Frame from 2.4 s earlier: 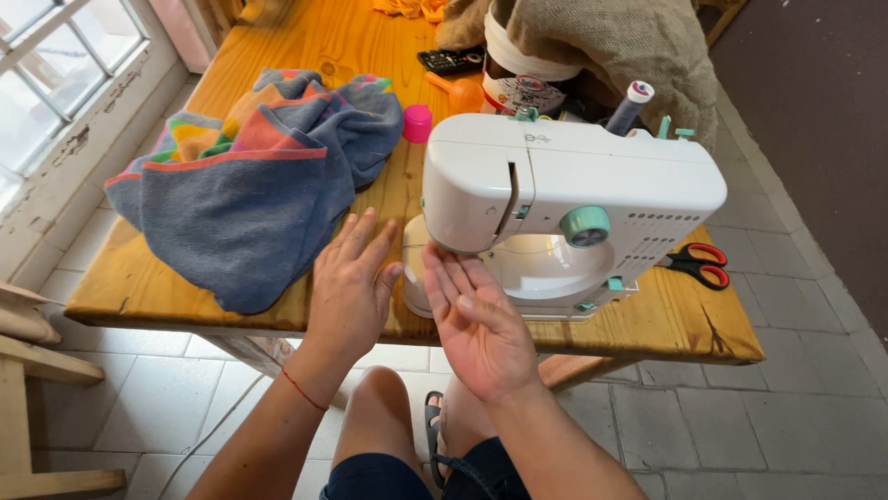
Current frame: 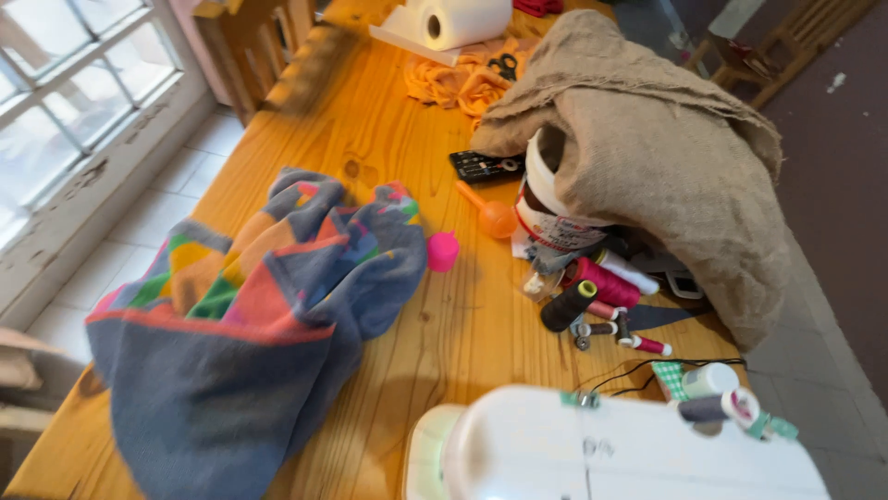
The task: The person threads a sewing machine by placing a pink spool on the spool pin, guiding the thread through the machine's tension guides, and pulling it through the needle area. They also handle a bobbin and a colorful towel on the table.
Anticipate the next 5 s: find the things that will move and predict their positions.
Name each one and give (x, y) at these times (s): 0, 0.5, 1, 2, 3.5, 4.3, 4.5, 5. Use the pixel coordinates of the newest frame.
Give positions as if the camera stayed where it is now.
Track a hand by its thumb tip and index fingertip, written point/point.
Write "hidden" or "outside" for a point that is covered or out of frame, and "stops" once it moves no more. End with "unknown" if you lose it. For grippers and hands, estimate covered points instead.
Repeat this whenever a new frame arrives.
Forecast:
colorful towel: (250, 333) (250, 333) (247, 394) (238, 486) (214, 409) (179, 450) (178, 477) (187, 484)

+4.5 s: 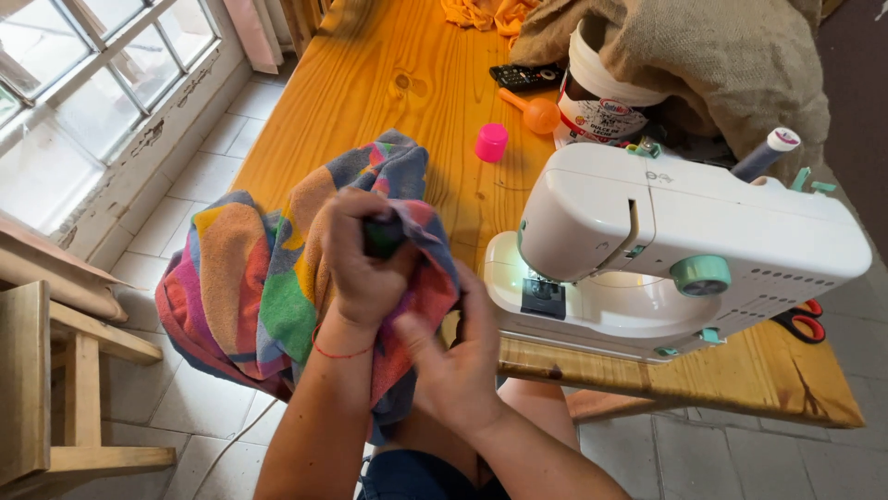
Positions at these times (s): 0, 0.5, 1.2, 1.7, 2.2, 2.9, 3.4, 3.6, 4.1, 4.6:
colorful towel: (305, 278) (318, 282) (317, 276) (322, 268) (320, 278) (316, 287) (339, 288) (368, 260) (428, 299) (335, 316)
left hand: (421, 222)/(384, 212) (430, 275)/(435, 291) (450, 294)/(457, 288) (472, 291)/(469, 295) (491, 361)/(479, 311) (426, 373)/(417, 350) (264, 324)/(282, 283) (364, 268)/(365, 247) (472, 269)/(429, 290) (363, 274)/(363, 262)
right hand: (403, 317)/(436, 266) (506, 325)/(499, 319) (490, 351)/(485, 336) (523, 314)/(504, 320) (513, 332)/(510, 329) (473, 369)/(453, 363) (467, 358)/(475, 339) (491, 353)/(479, 316) (769, 341)/(764, 333) (728, 313)/(723, 309)

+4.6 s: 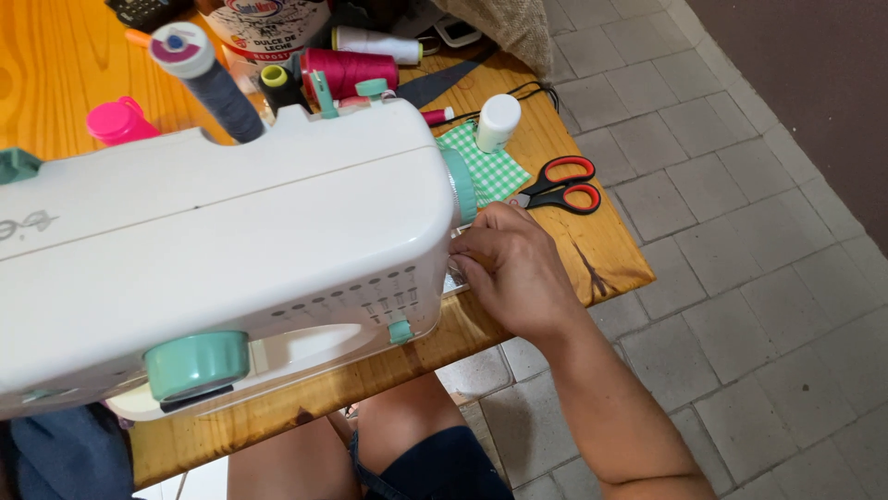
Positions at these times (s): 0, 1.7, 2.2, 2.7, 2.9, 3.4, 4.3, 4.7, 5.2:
colorful towel: (62, 456) hidden (39, 422) (4, 404) stops
metal bobbin with pink thread: hidden (476, 261) (526, 269) (363, 465) outside outside outside outside outside
right hand: (460, 256)/(453, 254) (485, 272)/(493, 241) (554, 265)/(549, 224) (429, 414)/(443, 357) (310, 477)/(330, 437) (262, 468)/(270, 424) outside/(241, 471) (257, 487)/(251, 456) outside/(237, 472)

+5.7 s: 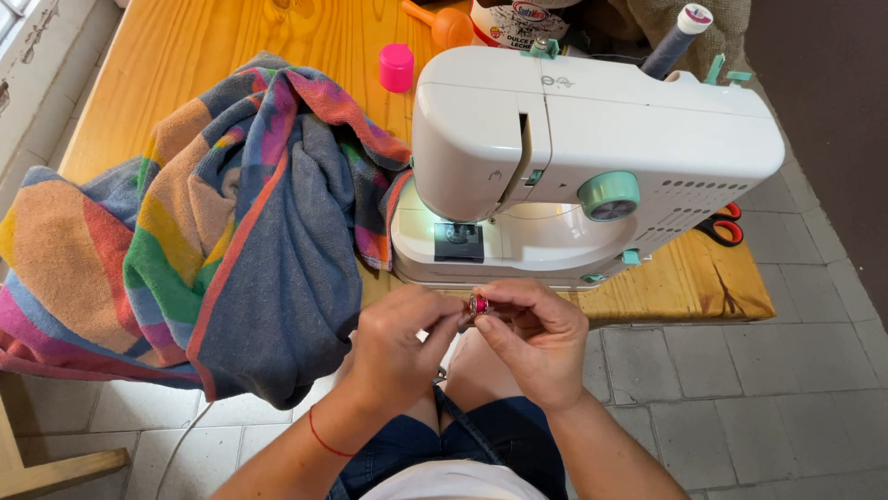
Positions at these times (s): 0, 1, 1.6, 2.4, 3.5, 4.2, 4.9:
metal bobbin with pink thread: (479, 304) (509, 273) (527, 234) stops
gray thread spool: (674, 43) (674, 43) (674, 43) (674, 43) hidden outside outside
left hand: (462, 310)/(462, 314) (491, 299)/(498, 298) (495, 246)/(494, 242) (480, 114)/(502, 108) (628, 19)/(636, 31) (600, 18)/(607, 38) outside
right hand: (479, 318)/(487, 294) (507, 287)/(515, 265) (530, 243)/(527, 225) (743, 168)/(762, 141) outside/(687, 1) outside outside/(826, 43)

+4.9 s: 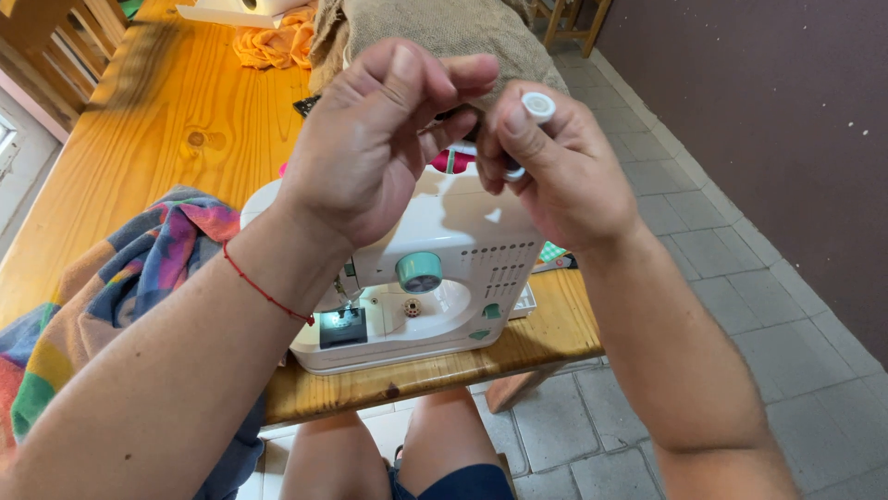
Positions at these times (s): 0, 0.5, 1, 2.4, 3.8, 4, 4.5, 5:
gray thread spool: (526, 136) (477, 160) (503, 170) (528, 289) (523, 307) stops
small pink thread spool: hidden hidden hidden (564, 189) (572, 79) (504, 87) (479, 106) (470, 121)
left hand: (416, 54)/(440, 98) (475, 91)/(463, 144) (463, 64)/(458, 121) (436, 158)/(443, 175) (443, 157)/(457, 172) (453, 168)/(473, 184) (394, 148)/(412, 161) (398, 171)/(410, 177)
right hand: (509, 114)/(506, 152) (425, 174)/(469, 180) (444, 174)/(486, 187) (516, 288)/(512, 281) (588, 96)/(596, 71) (526, 120)/(546, 78) (509, 114)/(509, 93) (478, 100)/(469, 69)

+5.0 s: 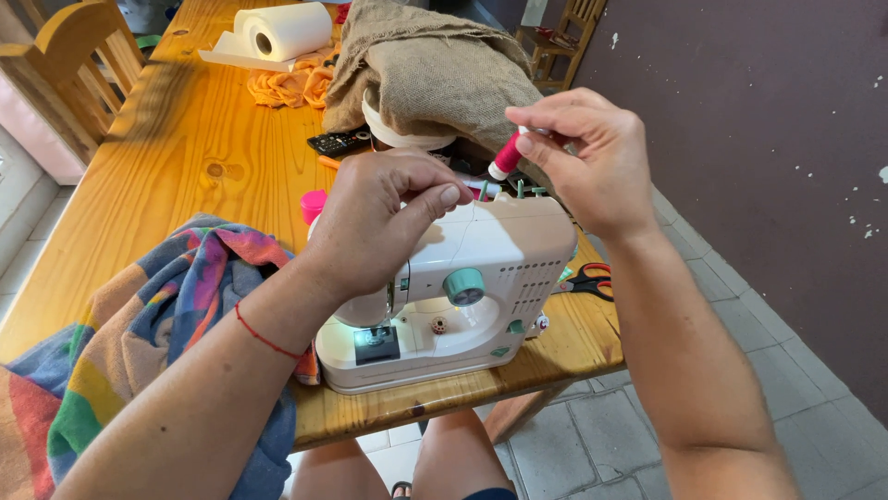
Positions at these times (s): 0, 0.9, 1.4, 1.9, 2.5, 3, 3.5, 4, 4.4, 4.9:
small pink thread spool: (509, 154) (483, 185) hidden hidden hidden hidden hidden hidden hidden hidden
left hand: (457, 193)/(465, 199) (456, 191)/(471, 205) (504, 185)/(515, 193) (540, 205)/(551, 216) (529, 194)/(527, 211) (522, 180)/(524, 197) (520, 176)/(523, 191) (516, 192)/(520, 199) (508, 181)/(529, 176) (489, 207)/(515, 203)
right hand: (516, 137)/(512, 112) (479, 192)/(471, 158) (504, 216)/(512, 205) (541, 224)/(550, 217) (573, 208)/(568, 177) (519, 223)/(528, 193) (540, 212)/(529, 206) (568, 182)/(567, 174) (515, 198)/(510, 201) (496, 197)/(507, 211)

